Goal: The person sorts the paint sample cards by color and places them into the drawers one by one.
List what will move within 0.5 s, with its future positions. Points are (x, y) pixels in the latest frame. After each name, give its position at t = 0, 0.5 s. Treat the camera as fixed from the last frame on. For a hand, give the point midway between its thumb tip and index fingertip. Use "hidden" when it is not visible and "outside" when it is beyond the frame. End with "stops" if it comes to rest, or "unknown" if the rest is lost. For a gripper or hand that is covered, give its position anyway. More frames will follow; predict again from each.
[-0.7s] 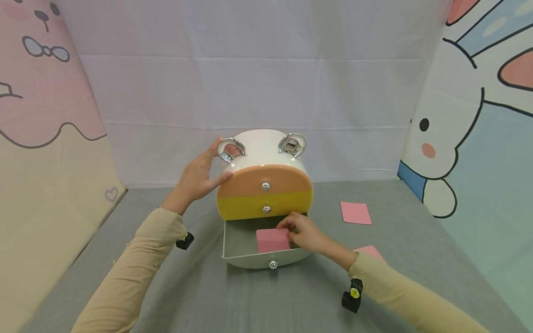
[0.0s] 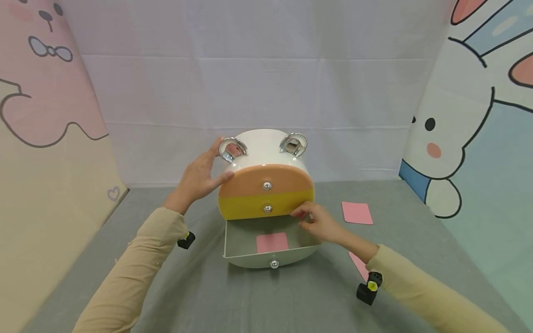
right hand: (294, 222) (325, 222)

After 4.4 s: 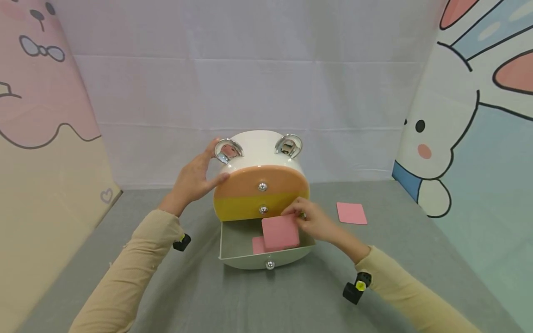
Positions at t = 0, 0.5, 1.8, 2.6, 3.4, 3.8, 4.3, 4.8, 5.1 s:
pink paint sample card: (281, 232) (273, 240) stops
pink paint sample card: (351, 214) (351, 214) (351, 214) (351, 214) (353, 214) (355, 212) (358, 195) (349, 179) (331, 181)
right hand: (288, 218) (280, 231) (326, 205) (352, 208) (355, 209) (364, 205) (368, 185) (357, 167) (339, 171)

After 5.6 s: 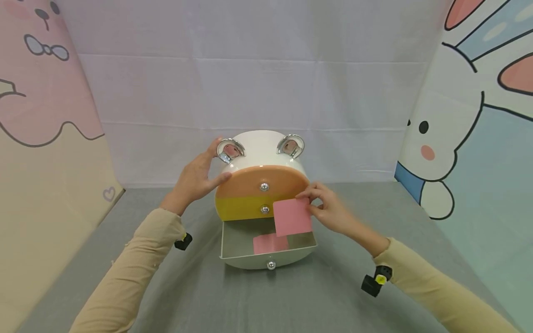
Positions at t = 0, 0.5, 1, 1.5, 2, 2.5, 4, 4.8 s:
pink paint sample card: (292, 216) (279, 236) (276, 240) (274, 243) (274, 243) (274, 243) hidden hidden
gray-green drawer with silver knob: (269, 246) (269, 246) (269, 246) (269, 246) (269, 246) (269, 246) (266, 230) (264, 225)
right hand: (300, 203) (286, 224) (283, 230) (294, 221) (282, 265) (272, 265) (268, 238) (265, 228)

